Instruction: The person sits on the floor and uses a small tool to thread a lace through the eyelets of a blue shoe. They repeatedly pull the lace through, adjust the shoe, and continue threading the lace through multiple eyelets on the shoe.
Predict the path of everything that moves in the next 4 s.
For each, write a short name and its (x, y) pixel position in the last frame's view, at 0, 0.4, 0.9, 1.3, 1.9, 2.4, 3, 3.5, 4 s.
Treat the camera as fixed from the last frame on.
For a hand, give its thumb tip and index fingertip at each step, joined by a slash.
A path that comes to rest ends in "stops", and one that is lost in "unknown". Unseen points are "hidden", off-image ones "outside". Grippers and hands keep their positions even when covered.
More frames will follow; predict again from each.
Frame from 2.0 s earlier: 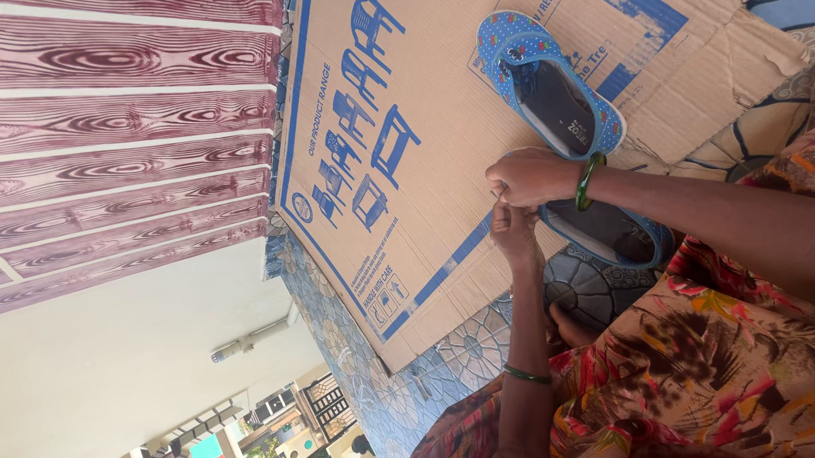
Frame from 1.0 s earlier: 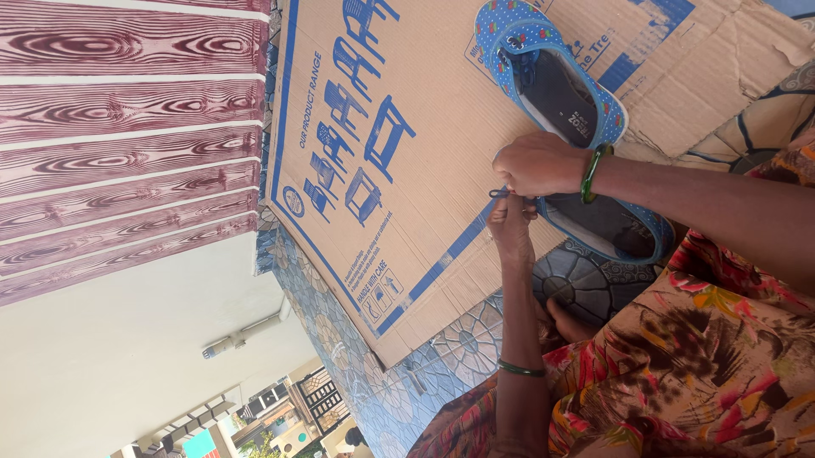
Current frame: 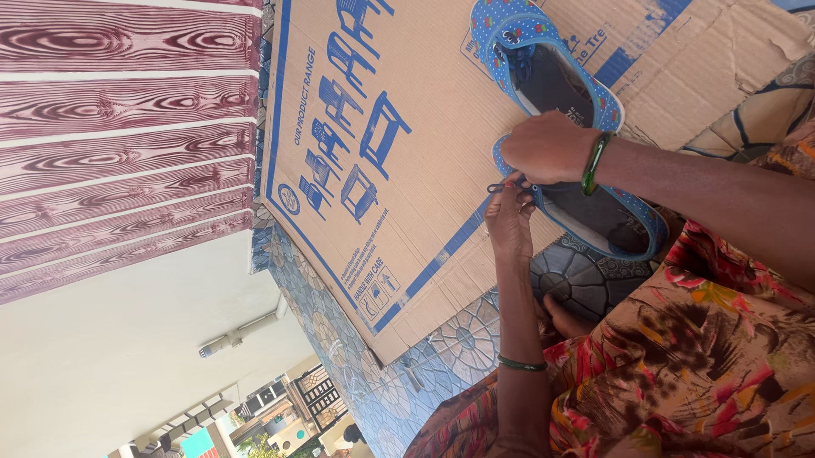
blue dotted shoe: (586, 209) (585, 203) (584, 203) (584, 205) (584, 203) (582, 200) (576, 202) (598, 209) (602, 205)
dark blue shoelace: (504, 187) (508, 183) (510, 187) (510, 190) (512, 184) (491, 185) (487, 191) (491, 182) (498, 185)
left hand: (510, 184)/(520, 175) (522, 181)/(522, 180) (522, 182)/(518, 180) (520, 186)/(520, 179) (495, 183)/(503, 184) (480, 187)/(479, 174) (473, 194)/(487, 201) (481, 193)/(499, 205) (498, 190)/(515, 204)
right hand: (530, 176)/(535, 159) (527, 178)/(540, 172) (527, 181)/(538, 169) (528, 183)/(531, 177) (537, 178)/(537, 170) (521, 185)/(525, 178) (503, 169)/(511, 174) (501, 187)/(513, 194) (520, 190)/(530, 192)

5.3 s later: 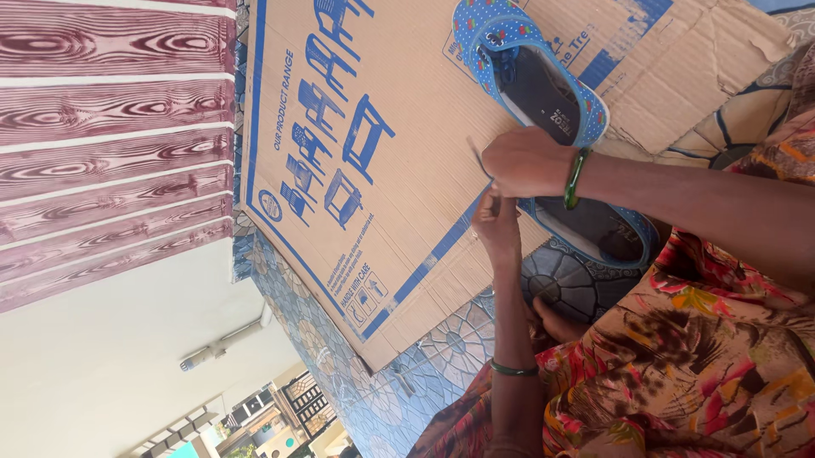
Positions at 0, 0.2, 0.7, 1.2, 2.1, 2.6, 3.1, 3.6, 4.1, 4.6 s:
blue dotted shoe: (581, 220) (581, 226) (583, 226) (576, 226) (583, 200) (583, 194) (578, 188) (575, 172) (604, 160) (591, 193)
dark blue shoelace: (486, 170) (488, 174) (490, 181) (493, 189) (507, 172) (525, 165) (537, 151) (539, 136) (535, 130) (543, 158)
left hand: (508, 188)/(515, 193) (513, 189)/(519, 191) (519, 190)/(529, 199) (513, 191)/(523, 197) (517, 160)/(514, 153) (525, 165)/(530, 146) (542, 167)/(533, 148) (536, 133)/(547, 146) (538, 134)/(554, 141) (537, 160)/(548, 159)
right hand: (500, 189)/(512, 172) (514, 190)/(517, 181) (499, 191)/(515, 186) (534, 202)/(536, 197) (542, 169)/(544, 164) (561, 157)/(562, 147) (544, 127)/(554, 119) (551, 131)/(569, 127) (530, 117)/(548, 112) (552, 129)/(556, 134)

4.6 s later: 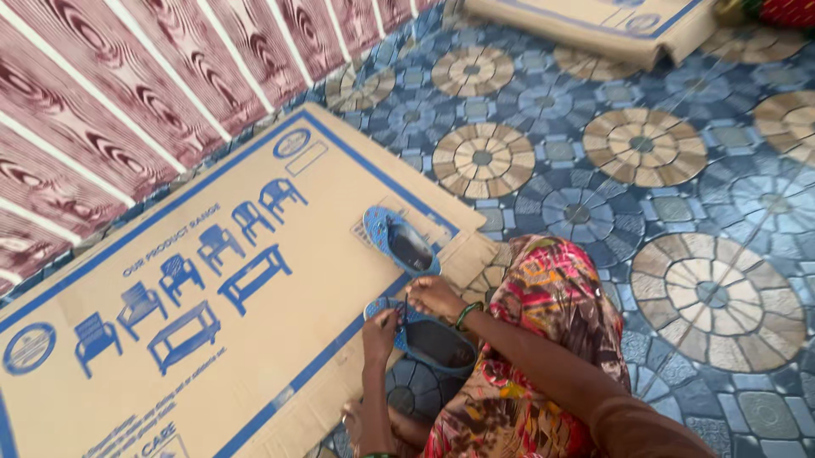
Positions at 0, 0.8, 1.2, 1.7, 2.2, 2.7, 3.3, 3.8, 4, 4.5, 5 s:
blue dotted shoe: (425, 338) (416, 330) (417, 330) (415, 351) (393, 350) (413, 360) (417, 322) (418, 323) stops
dark blue shoelace: (400, 312) (399, 284) (395, 287) (390, 290) (397, 288) (400, 291) stops
left hand: (396, 312)/(400, 317) (376, 304)/(387, 314) (378, 308)/(383, 313) (382, 320)/(389, 330) (378, 322)/(375, 329) (374, 325)/(382, 336) (375, 324)/(381, 324) (380, 329)/(379, 321) (381, 328)/(380, 319) (377, 329)/(377, 324) (373, 333)/(374, 325)
right hand: (410, 289)/(409, 296) (393, 288)/(393, 284) (387, 298)/(392, 298) (386, 311)/(385, 311) (385, 311)/(384, 312) (389, 315)/(388, 315) (393, 325)/(389, 318) (392, 329)/(385, 323) (389, 330)/(388, 324) (387, 326)/(391, 322) (386, 330)/(385, 325)

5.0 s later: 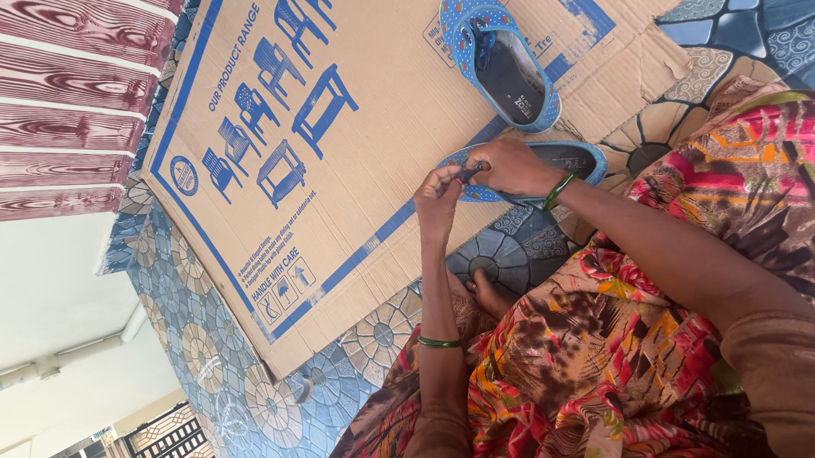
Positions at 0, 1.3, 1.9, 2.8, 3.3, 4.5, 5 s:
blue dotted shoe: (525, 172) (523, 170) (518, 173) (515, 160) (457, 172) outside outside
blue dotted shoe: (500, 61) (500, 61) (500, 61) (500, 61) (500, 61) (489, 59) (494, 136)
dark blue shoelace: (467, 173) (473, 175) (466, 174) (464, 172) outside stops
left hand: (458, 179)/(460, 168) (465, 200)/(468, 209) (457, 178)/(465, 193) (426, 196)/(432, 192) (412, 209)/(418, 206) (537, 129)/(521, 115) (527, 216)/(510, 197)
right hand: (473, 180)/(474, 170) (476, 152)/(489, 147) (481, 151)/(495, 142) (496, 199)/(510, 175) (464, 168)/(466, 174) (555, 23)/(562, 7) (499, 101)/(502, 72)

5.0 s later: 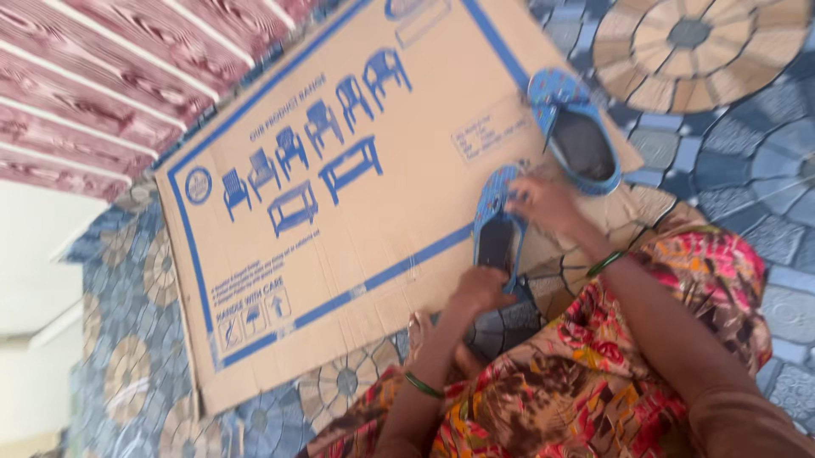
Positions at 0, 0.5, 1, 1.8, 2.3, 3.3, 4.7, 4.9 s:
blue dotted shoe: (500, 229) (525, 254) (509, 234) (498, 236) (490, 232) (482, 249) (477, 278) (480, 279)
dark blue shoelace: hidden hidden hidden hidden hidden (480, 208) (455, 263) (457, 263)
left hand: (514, 300)/(501, 283) (539, 267)/(524, 263) unknown
right hand: (508, 206)/(513, 188) (511, 239)/(512, 228) (507, 228)/(498, 217) (497, 230)/(498, 220) (492, 229)/(496, 227) (500, 179)/(503, 189) (471, 277)/(476, 272) (473, 276)/(474, 272)

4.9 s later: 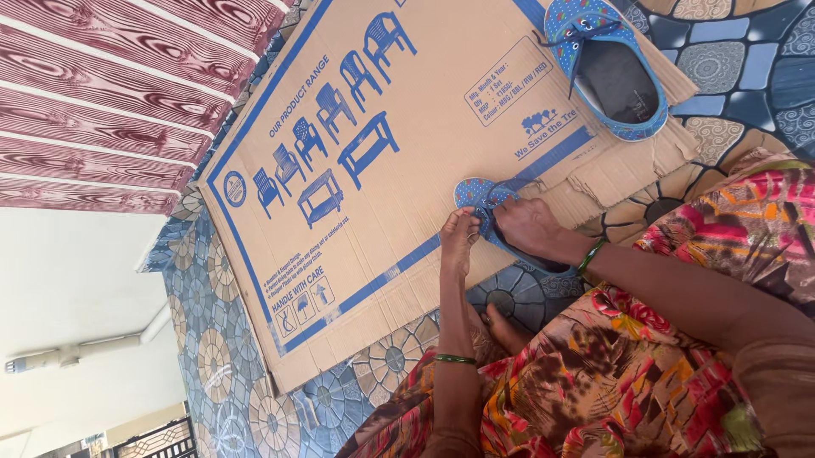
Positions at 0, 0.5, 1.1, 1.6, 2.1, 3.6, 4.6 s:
dark blue shoelace: (486, 210) (481, 214) (503, 205) (507, 193) (509, 205) (502, 210) (509, 197)
left hand: (467, 214)/(472, 210) (472, 217)/(474, 214) (478, 225)/(481, 215) (480, 228)/(486, 214) (508, 234)/(497, 212) (499, 226)/(498, 219) (501, 224)/(508, 202)
right hand: (505, 222)/(507, 218) (491, 220)/(498, 220) (533, 138)/(520, 141) (516, 226)/(504, 221) (507, 184)/(516, 189) (519, 218)/(524, 213) (525, 207)/(529, 203)

